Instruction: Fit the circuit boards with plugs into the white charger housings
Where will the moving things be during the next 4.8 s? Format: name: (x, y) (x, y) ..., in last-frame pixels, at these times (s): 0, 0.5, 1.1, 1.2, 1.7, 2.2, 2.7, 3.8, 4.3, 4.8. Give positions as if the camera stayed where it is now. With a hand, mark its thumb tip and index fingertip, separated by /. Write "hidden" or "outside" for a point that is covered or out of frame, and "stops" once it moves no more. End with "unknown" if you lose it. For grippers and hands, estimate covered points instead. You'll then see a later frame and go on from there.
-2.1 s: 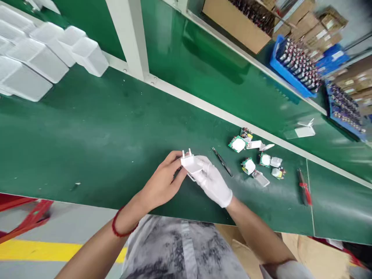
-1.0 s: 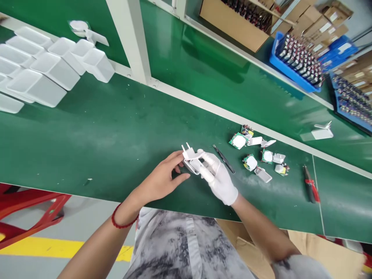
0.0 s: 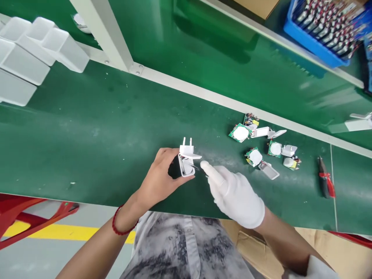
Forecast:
white charger housing: (186, 166) (186, 166) (187, 167) (186, 166) (187, 164) (203, 165) (203, 164) (166, 181) (183, 176) (185, 178)
green circuit board with plug: (187, 159) (187, 159) (187, 160) (187, 159) (188, 157) (214, 142) (207, 141) (183, 160) (180, 144) (181, 146)
black tweezers: (199, 168) (192, 169) (199, 175) (196, 173) (220, 160) hidden hidden hidden (194, 182) (193, 184)
left hand: (190, 172)/(186, 154) (190, 171)/(187, 156) (191, 172)/(188, 155) (191, 172)/(189, 155) (190, 173)/(185, 153) (204, 179)/(203, 146) (201, 175)/(201, 153) (178, 195)/(175, 152) (189, 182)/(193, 163) (187, 183)/(196, 165)
right hand: (216, 179)/(204, 162) (208, 187)/(196, 165) (221, 194)/(202, 170) (218, 193)/(202, 172) (224, 166)/(220, 154) (211, 167)/(202, 152) (215, 157)/(203, 151) unknown

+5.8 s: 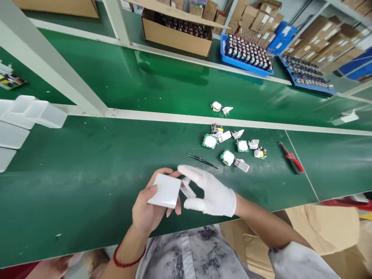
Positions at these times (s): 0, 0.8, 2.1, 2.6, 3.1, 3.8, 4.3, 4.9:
white charger housing: (165, 191) (179, 191) hidden (111, 146) (128, 155) (156, 175) (162, 176) (164, 175)
green circuit board with plug: (186, 187) (197, 190) (168, 129) stops
green circuit board with plug: (216, 106) (216, 106) (251, 110) (243, 117) (227, 130) (160, 180) (166, 176) (168, 175)
left hand: (158, 183)/(171, 173) (174, 192)/(176, 180) unknown
right hand: (184, 195)/(178, 165) (212, 180)/(212, 187) (257, 111)/(263, 106) unknown

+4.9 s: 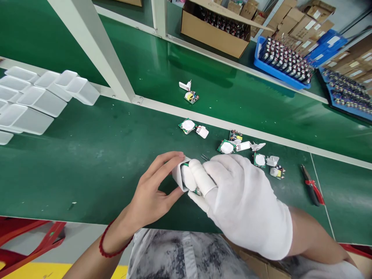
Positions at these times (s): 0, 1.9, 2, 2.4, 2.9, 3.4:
white charger housing: (181, 174) (215, 175) (215, 177) (214, 176) (192, 186) (192, 183)
green circuit board with plug: (190, 177) (217, 156) (211, 157) (202, 167) (192, 180) (193, 180)
left hand: (182, 183)/(188, 159) (211, 194)/(200, 159) (211, 191)/(204, 164) (212, 189)/(204, 166) (189, 188)/(189, 169) (192, 186)/(191, 169)
right hand: (199, 181)/(195, 163) (198, 173)/(195, 160) unknown

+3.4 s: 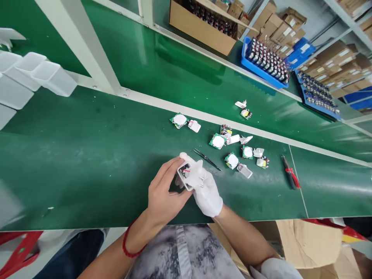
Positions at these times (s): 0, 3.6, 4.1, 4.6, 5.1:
white charger housing: (187, 176) (326, 127) stops
green circuit board with plug: (180, 121) (185, 122) (200, 136) stops
green circuit board with plug: (188, 172) (339, 119) stops
green circuit board with plug: (246, 114) (248, 186) (242, 188) (225, 196) (224, 176)
white charger housing: hidden (134, 155) (134, 155) (143, 161) (188, 177)
left hand: (187, 178)/(186, 161) (189, 123)/(188, 114) (206, 162)/(202, 153) (145, 171)/(139, 153) (207, 184)/(189, 172)
right hand: (187, 175)/(181, 155) (263, 187)/(270, 154) (253, 189)/(259, 159) (245, 198)/(250, 146) (240, 182)/(247, 143)

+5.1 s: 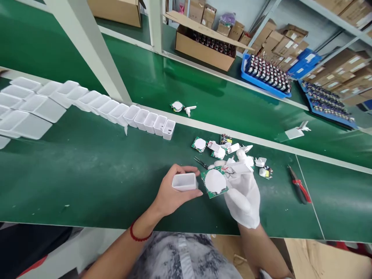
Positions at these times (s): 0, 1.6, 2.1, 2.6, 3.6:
green circuit board with plug: (215, 181) hidden (201, 182) (196, 181) (198, 183)
white charger housing: (185, 182) (196, 185) (199, 183) (196, 182) (198, 185)
left hand: (202, 191)/(186, 178) (202, 193)/(204, 171) (202, 193)/(201, 173) stops

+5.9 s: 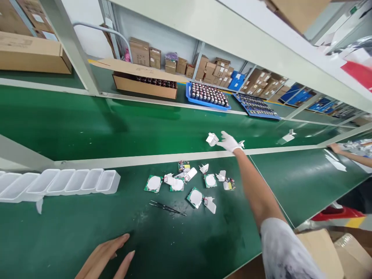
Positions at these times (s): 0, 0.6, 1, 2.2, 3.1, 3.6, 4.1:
green circuit board with plug: hidden hidden hidden (142, 247) (143, 249) (131, 240) (140, 238)
white charger housing: (109, 181) (109, 181) (112, 206) (144, 244) (146, 245) (135, 243) (144, 240)

